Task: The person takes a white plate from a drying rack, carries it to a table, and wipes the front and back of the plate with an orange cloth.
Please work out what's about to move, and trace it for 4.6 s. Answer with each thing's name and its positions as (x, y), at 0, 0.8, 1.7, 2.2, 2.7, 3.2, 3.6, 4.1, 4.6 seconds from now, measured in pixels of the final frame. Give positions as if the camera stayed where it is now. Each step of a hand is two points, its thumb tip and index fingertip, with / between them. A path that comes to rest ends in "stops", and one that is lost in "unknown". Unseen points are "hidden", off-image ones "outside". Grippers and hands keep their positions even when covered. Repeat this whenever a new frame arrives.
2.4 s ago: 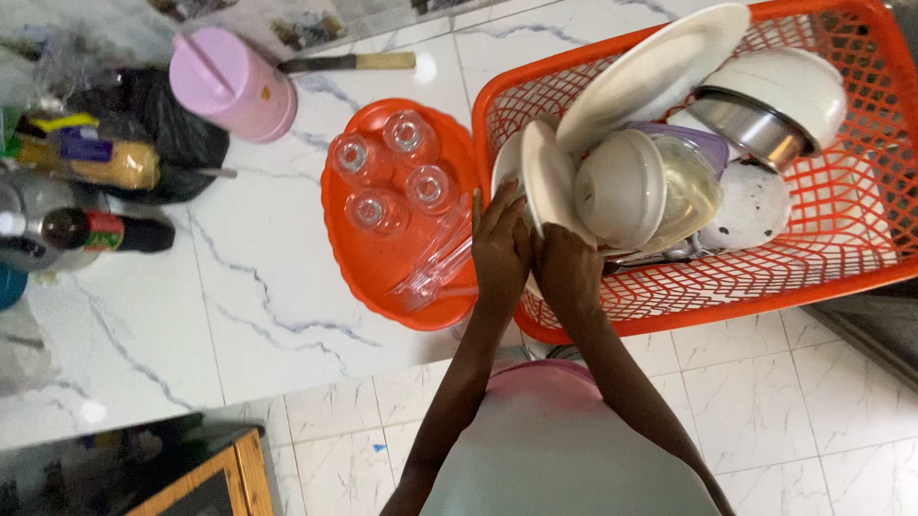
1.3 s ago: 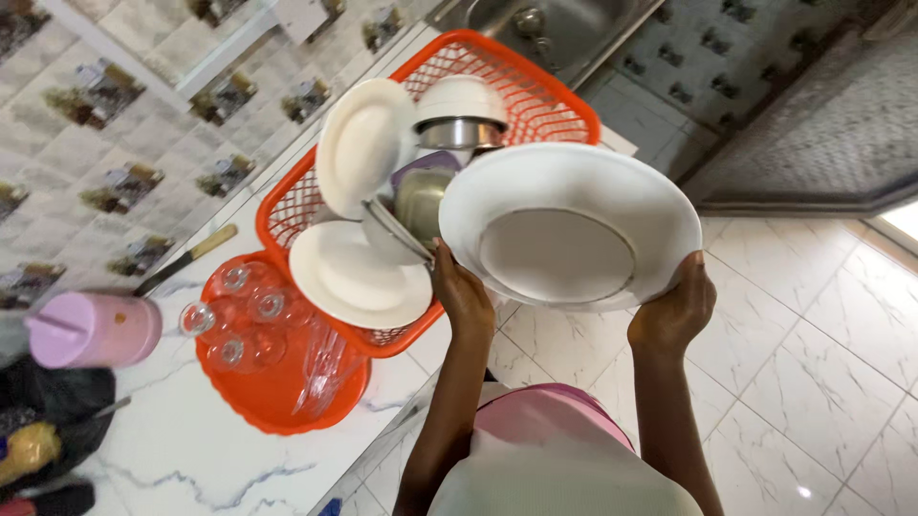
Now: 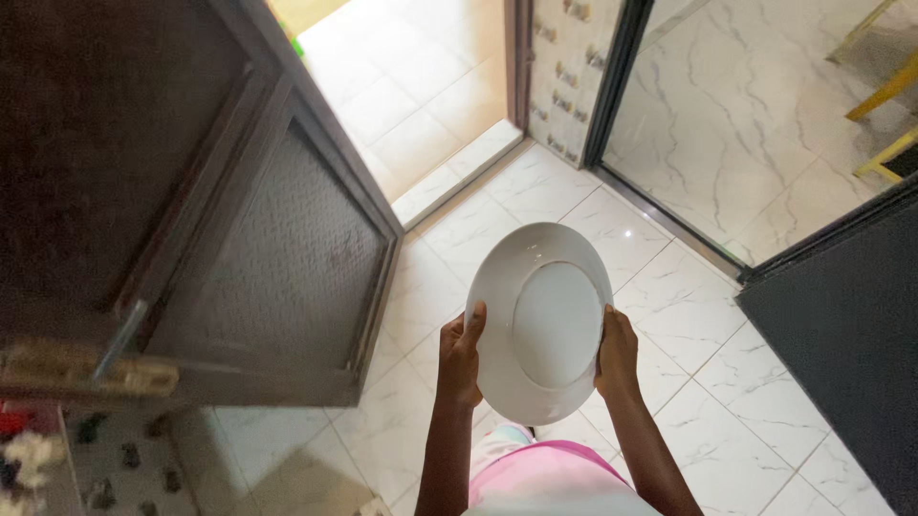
white oval plate: (539, 324) (664, 143) outside outside outside outside outside outside outside
left hand: (478, 304)/(506, 309) (650, 91)/(659, 102) outside outside outside outside outside outside outside
right hand: (611, 312)/(597, 311) (720, 161)/(694, 164) (814, 6)/(803, 25) outside outside outside outside outside outside

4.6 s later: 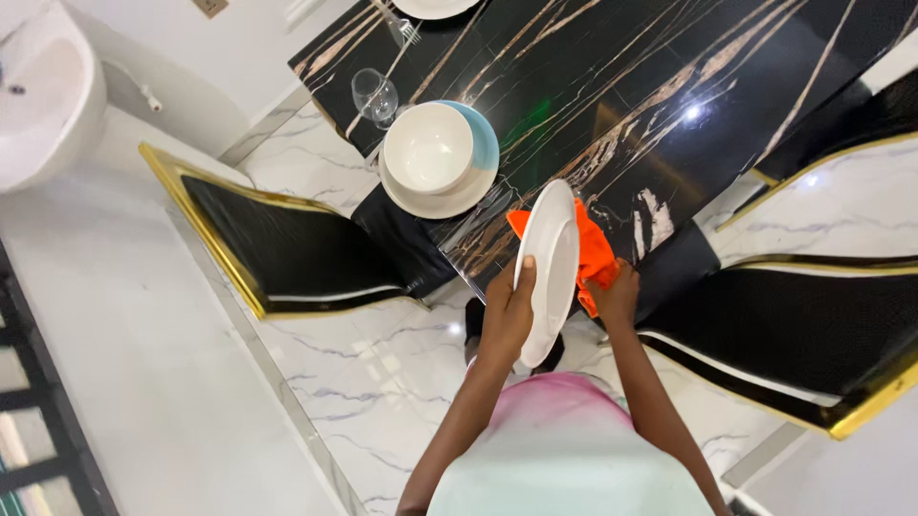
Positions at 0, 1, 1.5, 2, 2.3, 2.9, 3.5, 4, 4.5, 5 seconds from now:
white oval plate: (549, 269) (560, 191) (553, 209) (553, 216) (575, 204) (564, 221) (571, 208) (565, 213) (592, 204) (550, 183)
orange cloth: (592, 255) (553, 209) (568, 231) (564, 239) (581, 245) (589, 245) (577, 238) (585, 245) (613, 248) (565, 221)
left hand: (528, 259)/(541, 261) (520, 216)/(529, 206) (544, 219)/(555, 221) (550, 225)/(564, 214) (554, 224)/(565, 210) (558, 242)/(570, 218) (568, 227)/(568, 224) (569, 226)/(577, 217) (577, 231)/(576, 233) (552, 195)/(556, 192)
right hand: (588, 280)/(619, 259) (516, 210)/(522, 198) (580, 196)/(577, 156) (567, 177)/(570, 180) (652, 137)/(639, 172) (609, 173)/(620, 188) (617, 152)/(616, 161) (598, 166)/(606, 183) (669, 126)/(652, 161) (580, 121)/(587, 142)

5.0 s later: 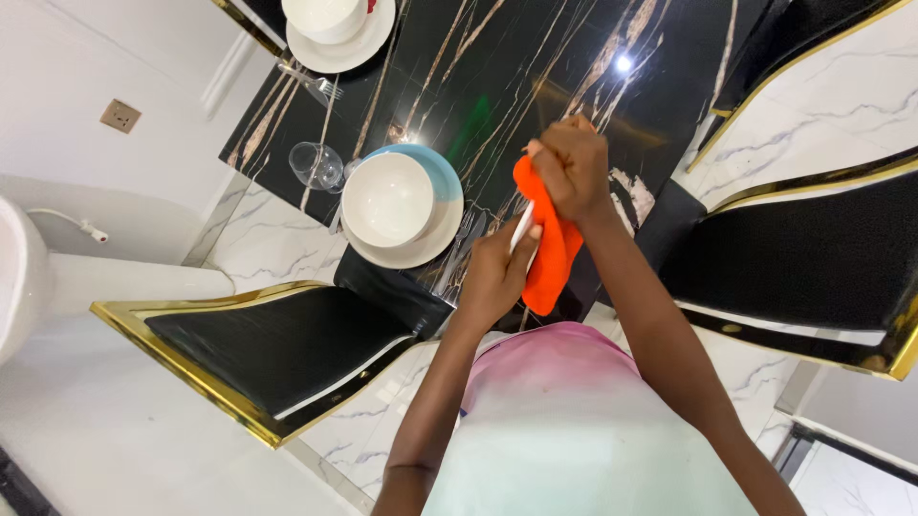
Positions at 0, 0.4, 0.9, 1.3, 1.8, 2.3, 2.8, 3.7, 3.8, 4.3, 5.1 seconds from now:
white oval plate: (528, 219) (550, 230) (525, 238) (560, 238) (531, 257) (566, 236) (537, 259) (543, 234) (544, 241) (559, 233) (538, 243)
orange cloth: (551, 236) (579, 231) (551, 249) (585, 254) (572, 251) (591, 243) (575, 252) (582, 228) stops
left hand: (535, 233)/(536, 224) (542, 274)/(541, 261) (536, 245)/(537, 240) (533, 269)/(540, 261) (535, 262)/(540, 232) (549, 248)/(551, 246) (548, 261)/(548, 238) (535, 271)/(528, 243) (542, 285)/(539, 244) (558, 254)/(557, 221) (553, 250)/(546, 244)
right hand: (537, 149)/(550, 166) (578, 105)/(581, 146) (517, 181)/(541, 192) (609, 133)/(593, 164) (559, 175)/(571, 189) (612, 127)/(613, 168) (544, 199)/(561, 212) (597, 134)/(603, 173) (597, 135)/(604, 177) (586, 136)/(599, 167) (542, 174)/(560, 189)

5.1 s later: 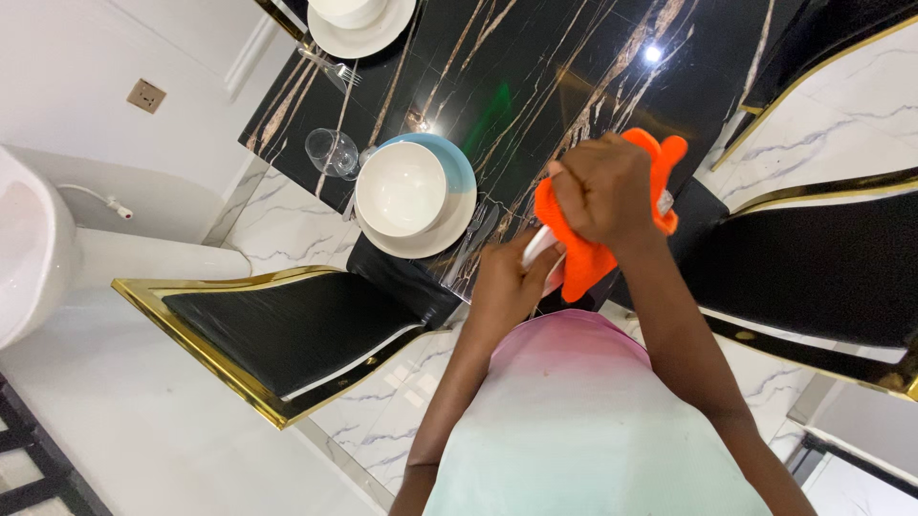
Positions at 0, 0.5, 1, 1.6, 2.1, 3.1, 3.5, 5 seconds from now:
white oval plate: (546, 239) (578, 213) (554, 229) (586, 209) (562, 219) (541, 180) (544, 172) (582, 167)
orange cloth: (591, 229) (604, 230) (584, 225) (611, 226) (582, 216) (576, 223) (568, 206) (594, 282)
left hand: (561, 247)/(555, 241) (552, 250)/(552, 241) (559, 240)/(555, 231) (559, 246)/(562, 229) (572, 227)/(567, 217) (511, 196)/(522, 209) (535, 220)/(537, 206) (569, 229)/(521, 178)
right hand: (553, 169)/(571, 185) (643, 98)/(637, 131) (565, 170)/(592, 189) (646, 107)/(644, 137) (566, 157)/(596, 178) (588, 155)/(601, 132) (553, 203)/(570, 129) (636, 183)/(624, 173)

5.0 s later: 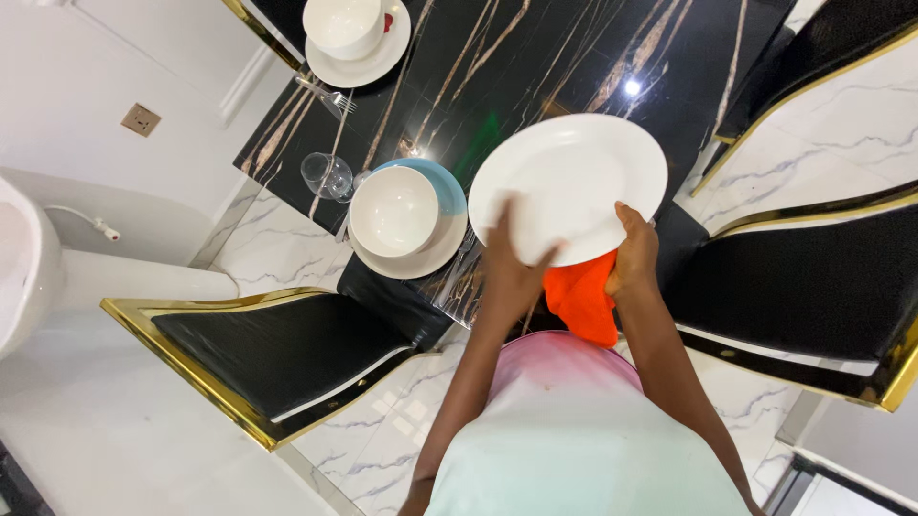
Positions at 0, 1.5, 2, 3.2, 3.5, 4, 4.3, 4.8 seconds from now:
white oval plate: (568, 189) (573, 181) (556, 209) (545, 241) (532, 230) (566, 219) (528, 266) (538, 232)
orange cloth: (582, 298) (529, 264) (576, 223) (573, 258) (548, 263) (593, 247) (567, 272) (574, 247)
left hand: (557, 247)/(511, 198) (488, 216)/(502, 198) (515, 233)/(521, 207) (527, 250)/(531, 213) (534, 246)/(536, 226) (544, 249)/(527, 206) (536, 291)/(528, 229) (525, 241)/(521, 216)
right hand: (619, 204)/(607, 195) (509, 243)/(517, 193) (592, 159)/(653, 124) (535, 165)/(554, 183) (541, 168)/(557, 182) (642, 129)/(620, 158) (556, 179)/(568, 195) (594, 118)/(582, 140)

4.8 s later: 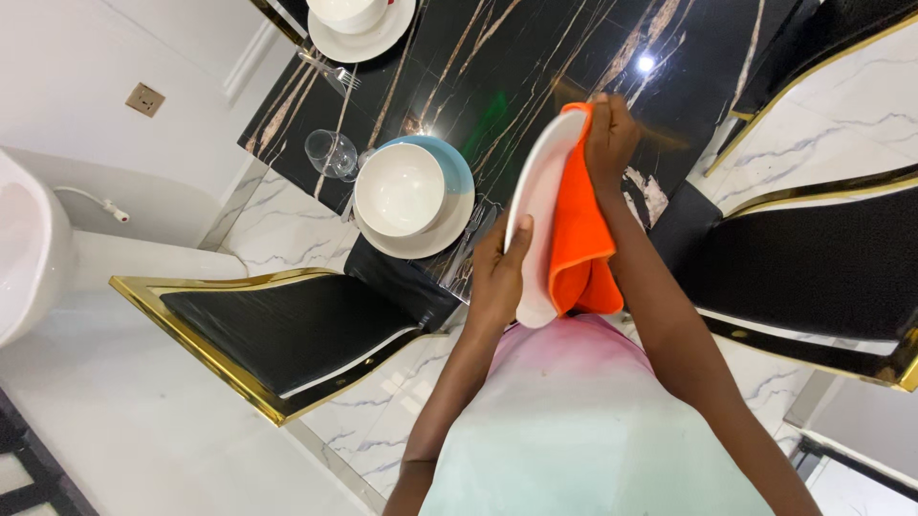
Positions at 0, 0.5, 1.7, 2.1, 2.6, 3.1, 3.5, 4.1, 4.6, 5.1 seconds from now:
white oval plate: (545, 212) (502, 166) (516, 149) (552, 164) (565, 177) (528, 162) (566, 169) (558, 178) (561, 180) (574, 197)
orange cloth: (582, 229) (560, 267) (546, 253) (526, 239) (559, 200) (552, 280) (539, 242) (565, 186) (557, 195) (585, 222)
left hand: (533, 221)/(528, 196) (469, 197)/(469, 175) (448, 201)/(461, 183) (486, 209)/(489, 188) (513, 216)/(518, 194) (479, 204)/(481, 186) (490, 213)/(500, 194) (517, 215)/(520, 196) (532, 216)/(524, 186) (570, 239)/(556, 200)
right hand: (605, 93)/(591, 117) (538, 214)/(569, 179) (546, 223)/(564, 188) (526, 177)/(534, 172) (549, 184)/(561, 148) (546, 252)/(545, 233) (568, 176)/(575, 168) (555, 193)/(592, 137) (553, 204)/(558, 159) (598, 193)/(601, 161)

